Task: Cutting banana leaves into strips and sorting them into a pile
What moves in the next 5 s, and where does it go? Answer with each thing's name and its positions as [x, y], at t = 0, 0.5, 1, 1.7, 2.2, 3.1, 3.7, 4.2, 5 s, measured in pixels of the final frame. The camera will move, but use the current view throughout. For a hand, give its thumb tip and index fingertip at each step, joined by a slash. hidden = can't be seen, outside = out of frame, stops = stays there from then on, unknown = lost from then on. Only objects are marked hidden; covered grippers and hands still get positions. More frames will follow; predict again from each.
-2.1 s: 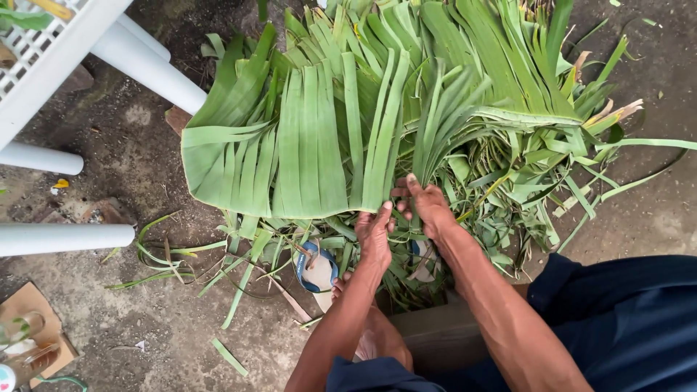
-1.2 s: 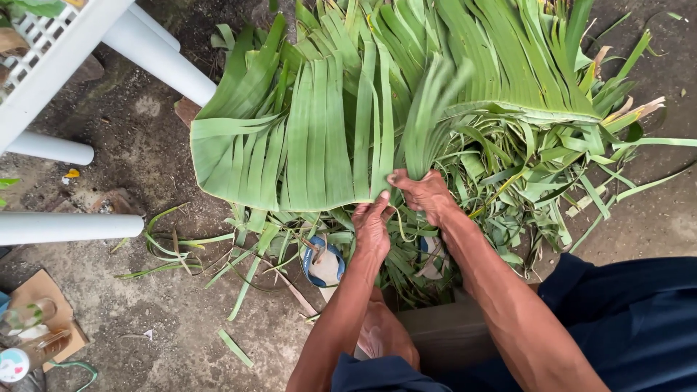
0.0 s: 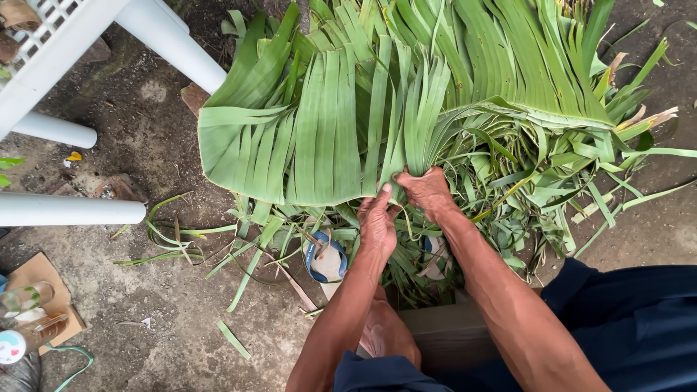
bunch of banana leaf strips: [425, 123] [425, 123] outside [433, 117] [509, 90] [453, 122] [473, 113] [528, 98] [459, 109]
left hand: [388, 189]/[381, 186] [388, 190]/[382, 186] [380, 199]/[372, 208] [372, 189]/[373, 199] [372, 206]/[375, 219] [387, 195]/[390, 202] [388, 169]/[396, 184] [386, 182]/[394, 189] [377, 200]/[376, 202]
right hand: [399, 177]/[403, 179] [394, 177]/[402, 185] outside [391, 170]/[404, 185] [464, 111]/[468, 120] [407, 171]/[408, 195] [419, 152]/[425, 165] [479, 113]/[480, 127] [417, 172]/[412, 175]

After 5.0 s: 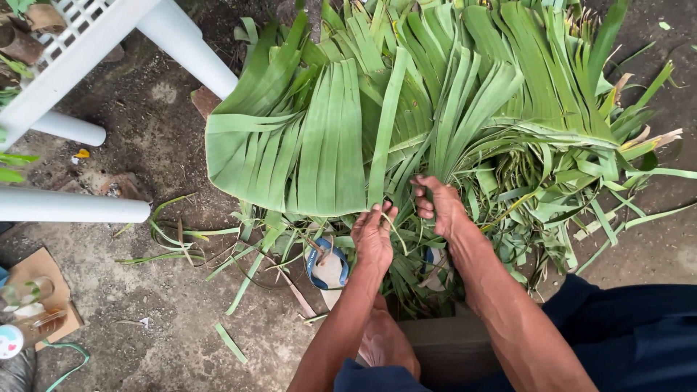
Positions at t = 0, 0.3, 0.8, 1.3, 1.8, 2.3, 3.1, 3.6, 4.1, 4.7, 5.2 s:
bunch of banana leaf strips: [463, 118] [430, 126] [414, 129] [419, 127] [419, 129] [419, 129] [524, 36] [494, 83] [471, 115] [463, 115] [434, 115]
left hand: [378, 206]/[376, 208] [380, 203]/[377, 202] [379, 201]/[377, 206] [383, 197]/[374, 192] [383, 198]/[373, 195] [384, 199]/[373, 196] [377, 205]/[371, 208] [376, 199]/[377, 204] [385, 177]/[385, 193] [388, 200]/[379, 205] [396, 214]/[390, 207]
right hand: [419, 179]/[413, 182] [389, 185]/[395, 201] [388, 195]/[396, 200] [391, 196]/[397, 196] [393, 197]/[396, 193] [394, 198]/[397, 193] [489, 55]/[490, 55] [442, 148]/[440, 164] [420, 154]/[431, 165] [415, 165]/[409, 167] [396, 172]/[397, 186]

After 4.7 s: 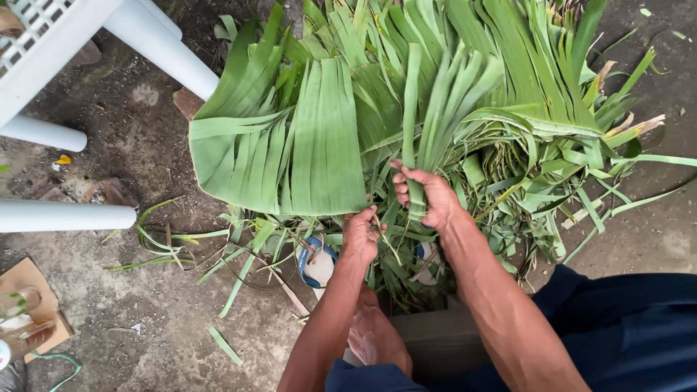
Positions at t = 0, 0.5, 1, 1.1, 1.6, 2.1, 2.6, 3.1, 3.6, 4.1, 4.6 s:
bunch of banana leaf strips: [446, 114] [419, 115] [438, 109] [468, 113] [429, 134] [412, 120] [406, 120] [406, 120] [544, 8] [428, 102] [435, 120]
left hand: [376, 202]/[368, 207] [386, 215]/[379, 209] [344, 198]/[343, 195] [342, 199]/[342, 195] [336, 194]/[336, 192] [343, 191]/[340, 187] [353, 191]/[348, 185] [355, 190]/[349, 183] [346, 198]/[349, 193] [338, 191]/[343, 183] [344, 176]/[355, 189]
right hand: [401, 167]/[395, 168] [383, 173]/[385, 187] [404, 153]/[397, 168] [424, 139]/[414, 153] [395, 162]/[381, 178] [373, 172]/[382, 181] [378, 179]/[384, 177] [378, 175]/[386, 184] [506, 13]/[507, 9] [387, 159]/[401, 178] [384, 163]/[394, 179]

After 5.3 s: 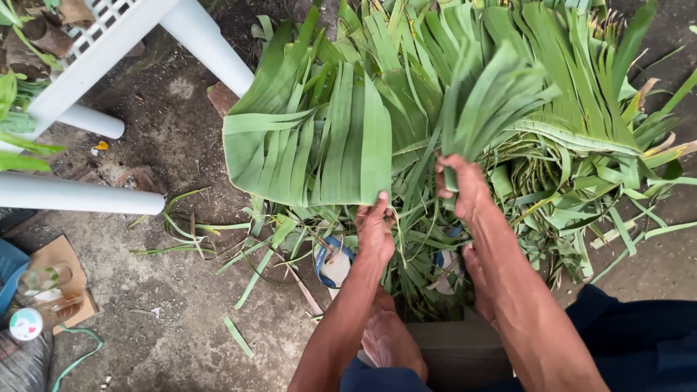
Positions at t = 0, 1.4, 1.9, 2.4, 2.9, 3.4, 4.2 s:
bunch of banana leaf strips: [482, 109] [441, 124] [448, 108] [590, 47] [438, 129] [492, 113] [421, 130]
left hand: [384, 191]/[378, 196] [381, 195]/[380, 195] [379, 201]/[380, 197] [369, 199]/[370, 200] [372, 188]/[374, 199] [369, 202]/[368, 211] [373, 201]/[371, 209]
right hand: [443, 160]/[438, 164] [402, 189]/[408, 190] [408, 151]/[415, 161] [516, 80]/[500, 88] [394, 181]/[403, 195] [445, 149]/[444, 156] [384, 196]/[388, 202]

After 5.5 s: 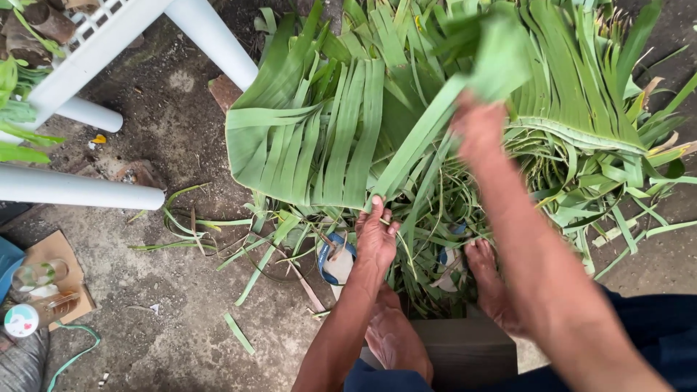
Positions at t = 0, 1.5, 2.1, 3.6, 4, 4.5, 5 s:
bunch of banana leaf strips: [495, 60] [457, 109] [439, 119] [435, 116] [432, 117] outside [463, 128]
left hand: [375, 199]/[379, 199] [383, 183]/[386, 192] [404, 194]/[400, 196] [386, 192]/[379, 189] [387, 191]/[381, 188] [376, 194]/[371, 204] [365, 187]/[366, 189]
right hand: [477, 94]/[470, 98] [413, 163]/[422, 178] [401, 182]/[405, 187] [399, 180]/[407, 181] [393, 179]/[403, 186] outside [435, 152]/[421, 172]

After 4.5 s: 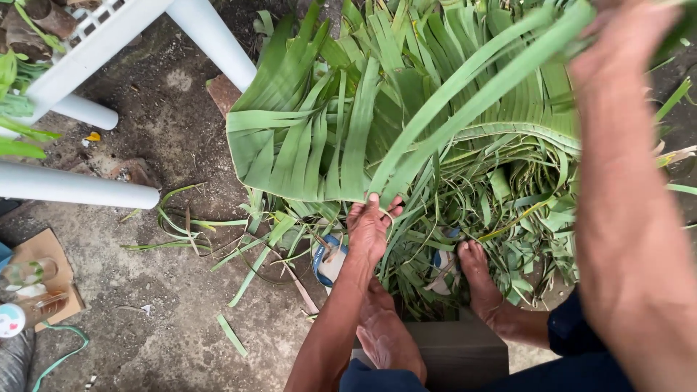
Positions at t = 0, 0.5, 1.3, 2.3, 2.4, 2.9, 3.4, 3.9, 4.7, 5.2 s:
bunch of banana leaf strips: [643, 16] [459, 135] [493, 94] [464, 104] [484, 93] [448, 114] [423, 117] stops
left hand: [373, 199]/[368, 209] [361, 192]/[363, 194] [374, 171]/[378, 182] [373, 183]/[378, 195] [369, 192]/[373, 203] [374, 192]/[368, 192] [385, 193]/[377, 189] [378, 191]/[370, 186] [374, 192]/[363, 184] [375, 193]/[374, 187]
right hand: outside [432, 158]/[418, 177] [444, 118]/[451, 131] [414, 138]/[419, 148] [437, 114]/[438, 124] [404, 164]/[401, 174] [381, 181]/[388, 180] [388, 185]/[389, 175] [383, 188]/[388, 185] [384, 170]/[390, 182]

